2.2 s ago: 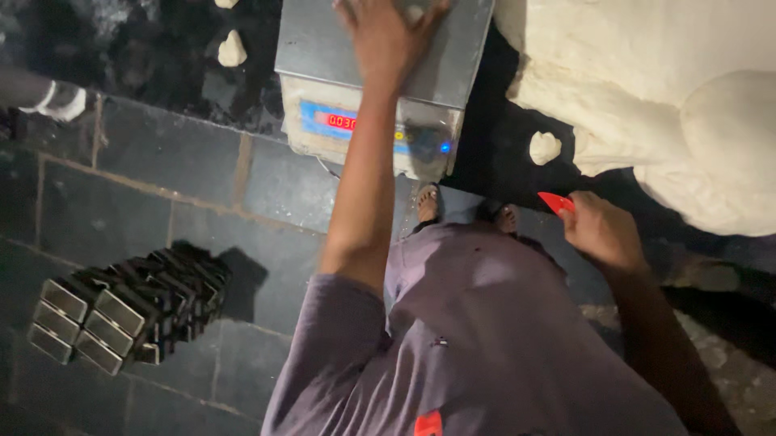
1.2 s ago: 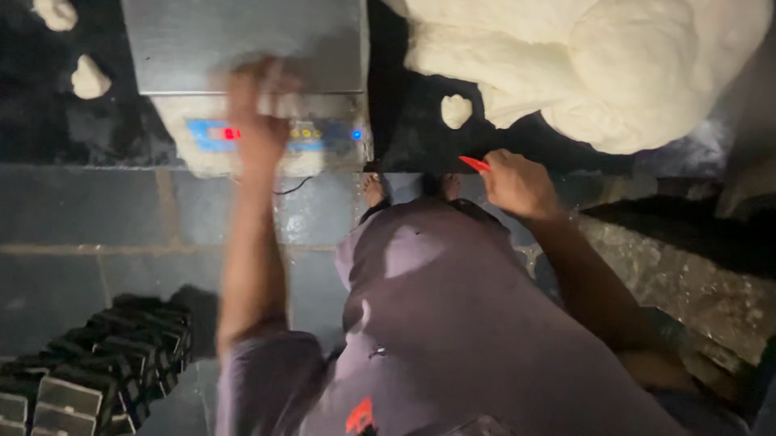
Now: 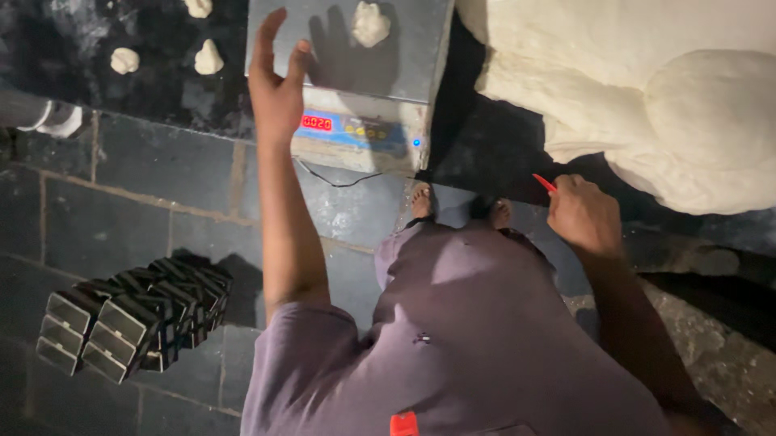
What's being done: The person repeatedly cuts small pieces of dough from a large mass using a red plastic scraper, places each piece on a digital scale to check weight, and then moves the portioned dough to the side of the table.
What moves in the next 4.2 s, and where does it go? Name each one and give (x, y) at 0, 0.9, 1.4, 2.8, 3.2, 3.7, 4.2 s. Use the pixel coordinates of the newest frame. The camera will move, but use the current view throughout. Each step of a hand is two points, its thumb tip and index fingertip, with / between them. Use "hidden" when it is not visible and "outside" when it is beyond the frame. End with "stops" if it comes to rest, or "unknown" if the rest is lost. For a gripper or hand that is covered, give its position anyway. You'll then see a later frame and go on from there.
red plastic scraper: (544, 183) (551, 182) (553, 186) (532, 151) (619, 136) (487, 66) (474, 102)
small round dough piece: (370, 24) (405, 50) hidden hidden hidden hidden hidden
left hand: (304, 47)/(283, 15) (389, 58)/(381, 26) unknown
right hand: (553, 193)/(563, 192) (557, 190)/(569, 186) (562, 192)/(572, 188) (540, 152)/(547, 131) (618, 130)/(633, 113) (508, 63)/(502, 58) (480, 97)/(478, 79)

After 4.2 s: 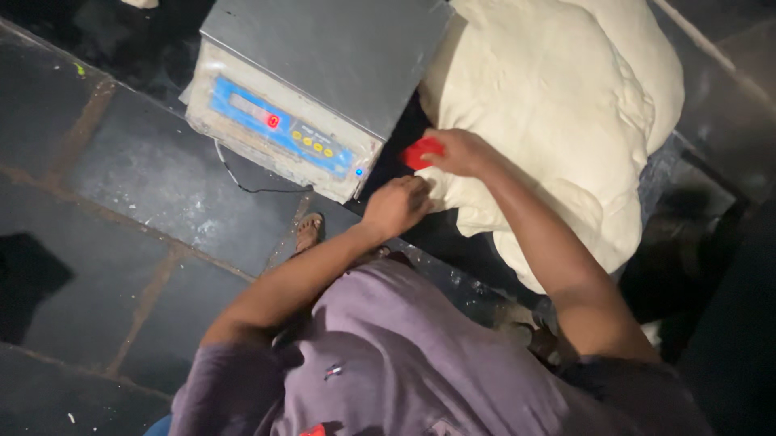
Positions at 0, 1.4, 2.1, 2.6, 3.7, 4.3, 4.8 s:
red plastic scraper: (423, 153) (478, 169) (538, 234) (483, 214) (459, 250) (519, 216) (619, 321)
blocky dough piece: hidden hidden hidden hidden (428, 226) (503, 322) (449, 248)
left hand: (432, 205)/(425, 187) (405, 230)/(385, 198) (478, 196)/(472, 167) (403, 202)/(392, 178) (441, 230)/(453, 200) (531, 336)/(569, 321) (453, 250)/(453, 225)
right hand: (430, 151)/(432, 136) (477, 167)/(487, 167) (547, 227)/(580, 223) (488, 216)/(503, 202) (473, 264)/(469, 253) (527, 223)/(532, 210) (621, 322)/(632, 318)

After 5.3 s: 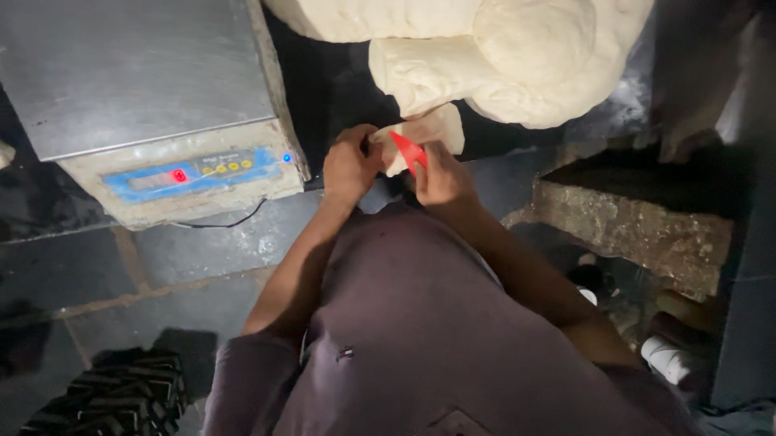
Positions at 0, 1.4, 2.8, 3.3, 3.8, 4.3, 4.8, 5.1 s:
red plastic scraper: (409, 150) (414, 137) (522, 102) (489, 141) (395, 156) (371, 146) (376, 164) (386, 163)
blocky dough piece: (424, 136) (388, 114) stops
small dough piece: hidden hidden hidden hidden hidden (382, 162) (101, 66) (101, 66)
tapered dough piece: hidden (416, 159) (463, 153) (421, 141) (428, 139) (422, 121) stops
left hand: (379, 144)/(373, 127) (389, 191)/(377, 184) (444, 166)/(437, 155) (381, 172)/(374, 164) (360, 176)/(352, 170) (359, 179)/(353, 172) (37, 104)/(19, 83) outside
right hand: (418, 162)/(425, 149) (412, 138)/(402, 130) (525, 106)/(534, 102) (492, 147)/(501, 137) (405, 170)/(405, 153) (389, 164)/(375, 139) (377, 162)/(366, 135) (383, 164)/(391, 142)

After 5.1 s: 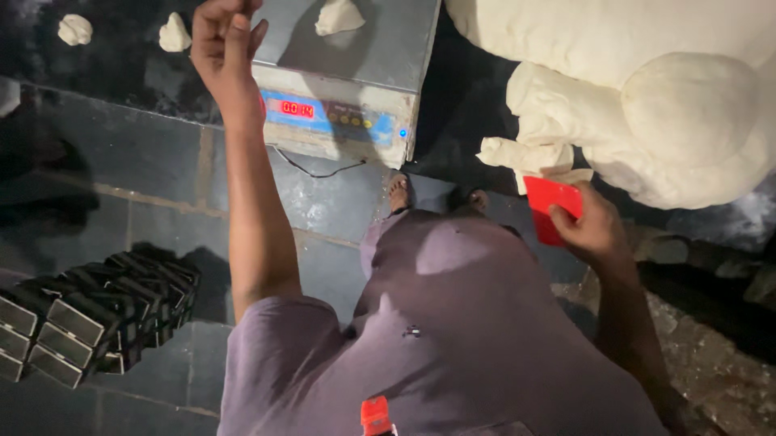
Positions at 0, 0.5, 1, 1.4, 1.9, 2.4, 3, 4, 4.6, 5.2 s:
red plastic scraper: (553, 207) (546, 204) (515, 197) (492, 165) (461, 128) (551, 121) (522, 186) (561, 172) (590, 189) (562, 137)
small dough piece: (338, 17) (338, 17) (351, 25) (464, 162) hidden hidden (328, 10) hidden hidden hidden
left hand: (240, 19)/(237, 13) (252, 23)/(248, 23) (362, 29)/(348, 11) (461, 165)/(463, 156) (460, 172)/(466, 155) unknown
right hand: (552, 207)/(566, 190) (545, 203)/(561, 185) (519, 195)/(520, 168) (497, 176)/(509, 158) (475, 148)/(480, 130) (549, 112)/(570, 92) (528, 187)/(536, 160) (561, 175)/(581, 170) (594, 186)/(614, 182) (554, 151)/(575, 129)

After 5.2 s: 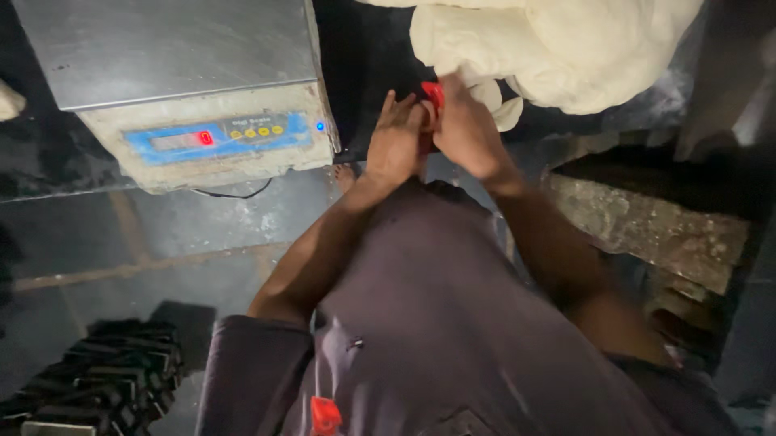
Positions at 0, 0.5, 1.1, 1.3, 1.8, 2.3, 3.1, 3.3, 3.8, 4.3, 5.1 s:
red plastic scraper: (433, 94) (397, 139) (416, 137) (430, 136) (421, 128) (411, 127) (489, 158) (496, 156) (491, 150) (403, 142) (399, 95)
blocky dough piece: (485, 94) (485, 94) (485, 94) (485, 94) (485, 94) (485, 94) (485, 94) (485, 94) (485, 94) (485, 94) (122, 97)
small dough piece: hidden (27, 73) (27, 73) (27, 73) (149, 58) hidden hidden hidden hidden hidden hidden
tapered dough piece: (509, 114) (509, 114) (509, 114) (509, 114) (509, 114) (509, 114) (453, 127) (445, 134) (441, 183) (328, 134) (279, 147)
left hand: (423, 136)/(423, 115) (88, 40)/(64, 20) (74, 57)/(58, 47) (118, 57)/(97, 44) (242, 55)/(219, 24) outside (435, 155)/(424, 138) (434, 179)/(433, 162) (431, 186)/(421, 172) (336, 175)/(327, 164) (192, 114)/(131, 74)
right hand: (431, 111)/(442, 83) (398, 136)/(402, 104) (422, 148)/(424, 118) (434, 153)/(440, 118) (427, 139)/(428, 106) (418, 139)/(419, 115) (490, 156)/(505, 146) (497, 152)/(510, 139) (497, 147)/(513, 127) (410, 146)/(416, 129) (391, 90)/(400, 62)

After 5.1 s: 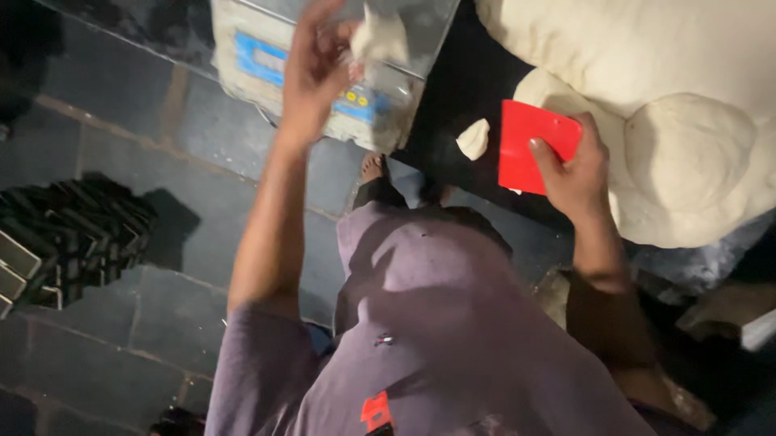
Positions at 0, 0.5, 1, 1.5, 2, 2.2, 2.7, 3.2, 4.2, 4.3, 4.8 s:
red plastic scraper: (537, 147) (542, 166) (545, 181) (540, 178) (550, 181) (550, 183) (557, 186) (558, 199) (516, 187) stops
blocky dough piece: (380, 38) outside outside outside hidden hidden hidden hidden hidden hidden hidden
tapered dough piece: (473, 139) (473, 139) (473, 139) (473, 139) (473, 139) (473, 139) (473, 139) (484, 113) outside outside (433, 47)
left hand: (365, 71)/(340, 12) (347, 47)/(331, 33) (495, 144)/(496, 136) (489, 139)/(502, 112) unknown
right hand: (533, 139)/(554, 120) (544, 166)/(564, 157) (545, 177)/(564, 167) (542, 172)/(560, 162) (551, 180)/(569, 173) (555, 180)/(573, 173) (560, 184)/(582, 178) (561, 194)/(580, 191) (514, 180)/(534, 162) (514, 181)/(534, 163) (520, 187)/(541, 174)

